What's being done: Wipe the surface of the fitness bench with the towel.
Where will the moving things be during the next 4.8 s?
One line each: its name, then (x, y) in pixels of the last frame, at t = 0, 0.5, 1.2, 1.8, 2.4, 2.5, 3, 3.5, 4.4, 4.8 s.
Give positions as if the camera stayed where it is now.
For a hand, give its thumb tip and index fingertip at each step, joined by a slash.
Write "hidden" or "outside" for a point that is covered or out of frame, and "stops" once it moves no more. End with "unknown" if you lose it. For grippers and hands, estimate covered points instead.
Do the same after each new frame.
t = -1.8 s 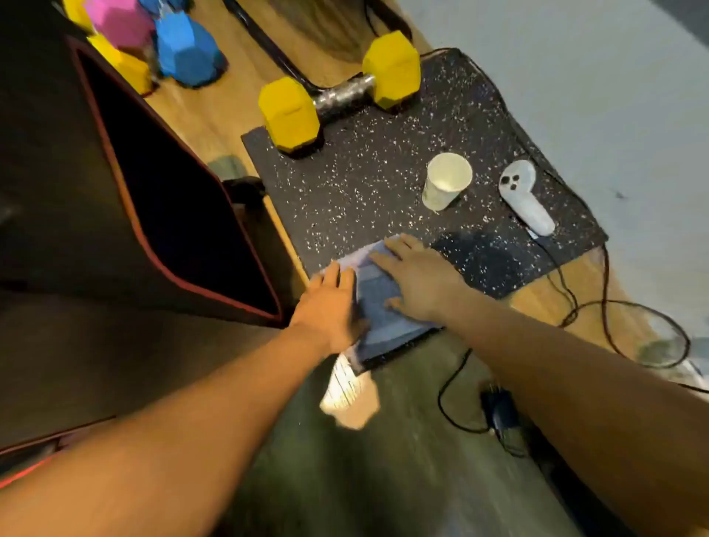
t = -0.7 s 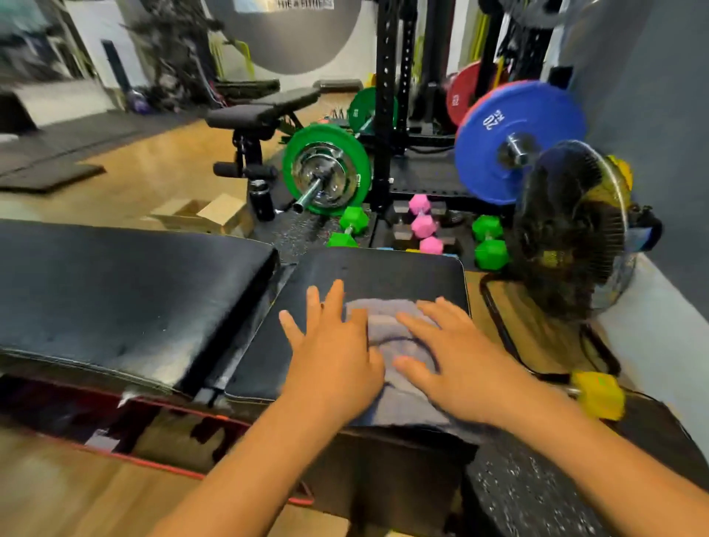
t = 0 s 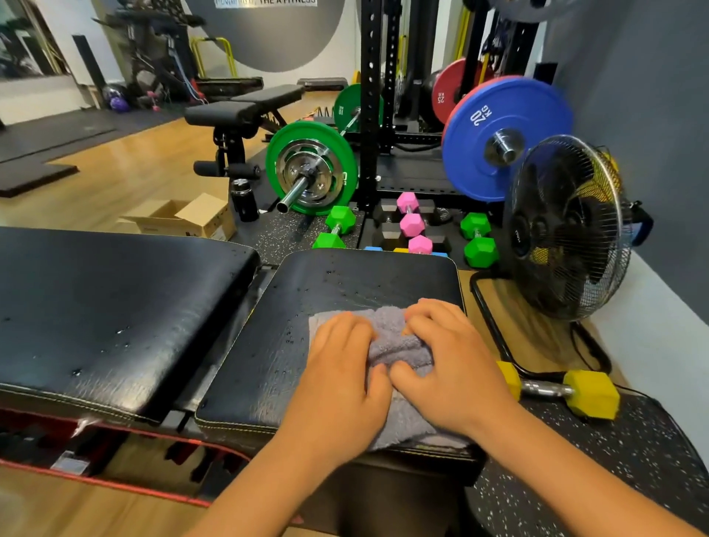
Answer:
gray towel: (393, 371) (397, 386) (415, 356) (411, 385) (394, 403) (394, 400) (398, 315) (387, 312) (334, 352) (311, 329)
left hand: (381, 361)/(379, 348) (371, 362)/(372, 308) (408, 341)/(394, 292) (401, 367)/(400, 338) (383, 397)/(385, 360) (385, 385)/(386, 351) (386, 301)/(384, 302) (372, 295)/(369, 289) (322, 335)/(315, 334) (293, 310)/(293, 300)
right hand: (394, 359)/(405, 346) (403, 357)/(402, 322) (415, 330)/(408, 302) (415, 352)/(407, 342) (402, 386)/(400, 367) (402, 369)/(398, 353) (404, 298)/(410, 302) (389, 287)/(392, 287) (337, 326)/(343, 331) (307, 301)/(301, 299)

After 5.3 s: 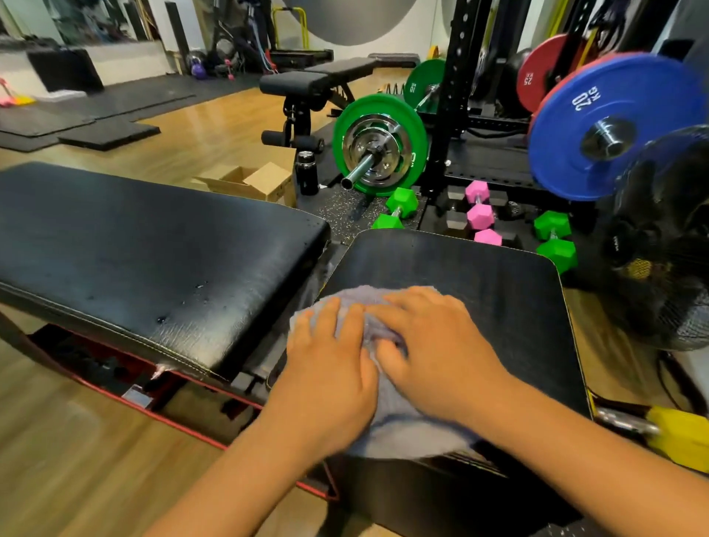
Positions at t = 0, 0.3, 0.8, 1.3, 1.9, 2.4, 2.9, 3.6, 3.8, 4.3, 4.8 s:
gray towel: (379, 371) (394, 264) (374, 285) (335, 375) (481, 299) (449, 342) (383, 262) (538, 337) (528, 388) (314, 370) (422, 264)
left hand: (366, 343)/(368, 314) (389, 240)/(382, 230) (363, 267)/(364, 253) (319, 366)/(331, 332) (471, 274)/(470, 250) (437, 310)/(441, 285) (377, 234)/(389, 225) (536, 310)/(540, 277) (521, 369)/(521, 317) (301, 356)/(341, 335) (420, 237)/(405, 231)
right hand: (383, 338)/(371, 332) (396, 239)/(392, 243) (379, 262)/(386, 271) (339, 358)/(324, 341) (496, 277)/(486, 278) (459, 322)/(445, 315) (379, 231)/(379, 233) (555, 315)/(559, 288) (543, 363)/(538, 320) (295, 353)/(312, 330) (431, 239)/(427, 231)

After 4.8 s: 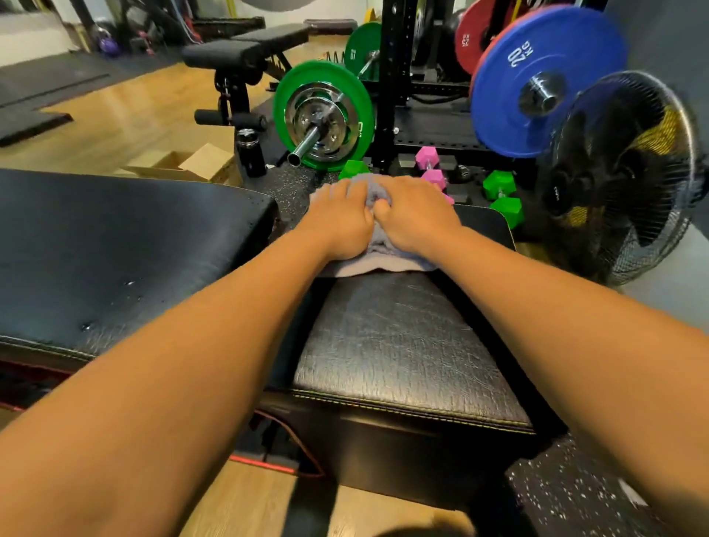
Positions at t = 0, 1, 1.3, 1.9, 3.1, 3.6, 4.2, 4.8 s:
gray towel: (377, 230) (398, 214) (444, 219) (463, 316) (291, 332) (397, 367) (477, 297) (415, 390)
left hand: (371, 203)/(356, 199) (403, 177)/(384, 182) (431, 191)/(417, 176) (459, 302)/(451, 259) (268, 302)/(254, 277) (391, 368)/(366, 305) (479, 281)/(457, 254) (389, 429)/(393, 341)
right hand: (382, 203)/(378, 196) (403, 174)/(407, 189) (440, 180)/(445, 196) (480, 286)/(473, 255) (282, 289)/(283, 290) (406, 357)/(381, 307) (495, 280)/(481, 250) (435, 457)/(435, 355)

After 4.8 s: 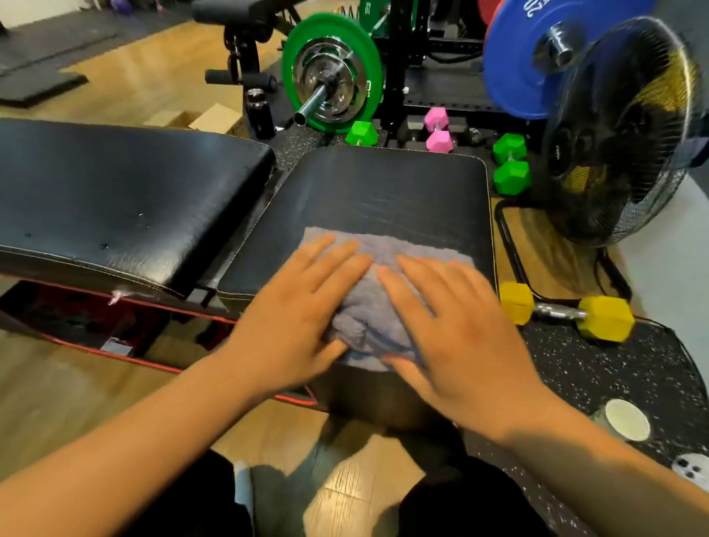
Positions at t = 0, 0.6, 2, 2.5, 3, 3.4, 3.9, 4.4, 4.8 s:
gray towel: (374, 299) (323, 292) (220, 272) (233, 232) (278, 180) (207, 240) (288, 166) (245, 186) (215, 220)
left hand: (351, 330)/(360, 260) (287, 312)/(310, 249) (198, 278)/(239, 231) (192, 233)/(216, 200) (257, 184)/(269, 153) (142, 282)/(179, 248) (271, 180)/(285, 144) (220, 203)/(241, 181) (186, 239)/(215, 206)
right hand: (388, 352)/(392, 270) (325, 328)/(325, 256) (209, 279)/(223, 242) (223, 241)/(238, 197) (271, 178)/(278, 165) (213, 246)/(214, 237) (287, 165)/(288, 148) (248, 187)/(254, 181) (220, 227)/(220, 202)

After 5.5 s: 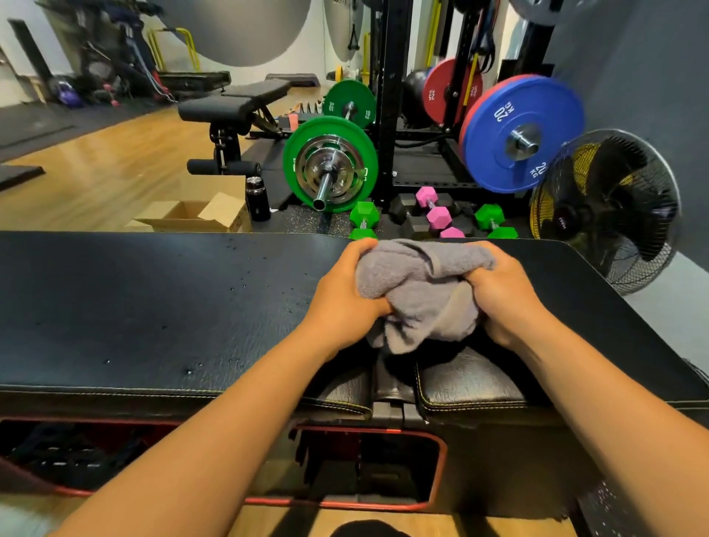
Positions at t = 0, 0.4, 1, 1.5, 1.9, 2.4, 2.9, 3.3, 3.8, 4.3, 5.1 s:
gray towel: (423, 290) (451, 290) (471, 279) (473, 318) (429, 253) (450, 304) (420, 254) (430, 335) (573, 362) (643, 363) (573, 268)
left hand: (396, 302)/(382, 243) (405, 267)/(390, 257) (434, 291)/(413, 252) (454, 313)/(401, 253) (429, 286)/(428, 256) (437, 320)/(439, 289) (408, 299)/(400, 265) (432, 365)/(420, 309) (560, 445)/(581, 360) (610, 426)/(646, 348) (595, 409)/(571, 339)
right hand: (456, 269)/(447, 255) (507, 231)/(495, 233) (475, 262)/(472, 249) (489, 300)/(485, 280) (422, 273)/(430, 240) (454, 325)/(453, 281) (406, 263)/(411, 237) (426, 357)/(424, 311) (577, 435)/(596, 371) (620, 419)/(647, 358) (547, 264)/(589, 252)

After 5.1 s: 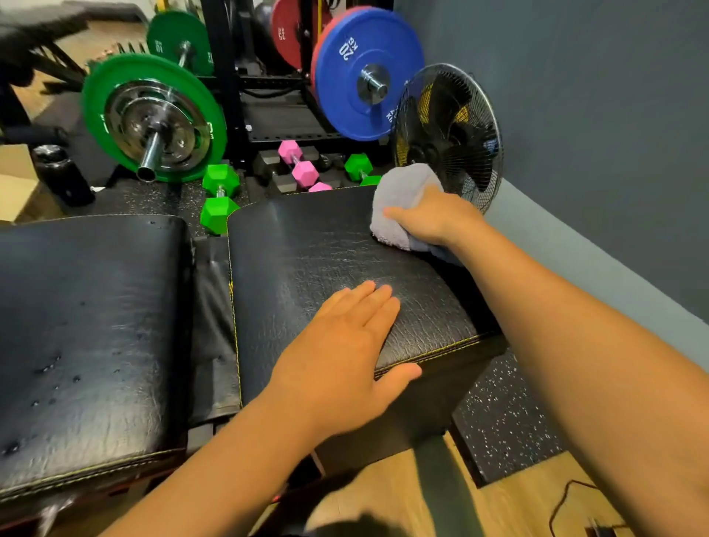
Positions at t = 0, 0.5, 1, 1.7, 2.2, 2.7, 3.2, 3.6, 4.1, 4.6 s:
gray towel: (410, 210) (430, 206) (228, 204) (303, 268) (287, 223) (260, 285) (249, 323) (160, 383) (151, 390) (159, 354)
left hand: (423, 364)/(402, 290) (419, 368)/(396, 306) (261, 239)/(242, 210) (293, 260)/(283, 259) (280, 231)/(259, 220) (271, 307)/(249, 275) (242, 348)/(230, 303) (88, 488)/(108, 434) (92, 486)/(122, 434) (102, 413)/(129, 353)
right hand: (383, 210)/(424, 191) (414, 202)/(424, 213) (237, 222)/(242, 214) (298, 290)/(272, 252) (284, 226)/(270, 209) (268, 304)/(228, 281) (273, 336)/(218, 312) (144, 485)/(112, 398) (106, 488)/(90, 420) (81, 423)/(92, 365)

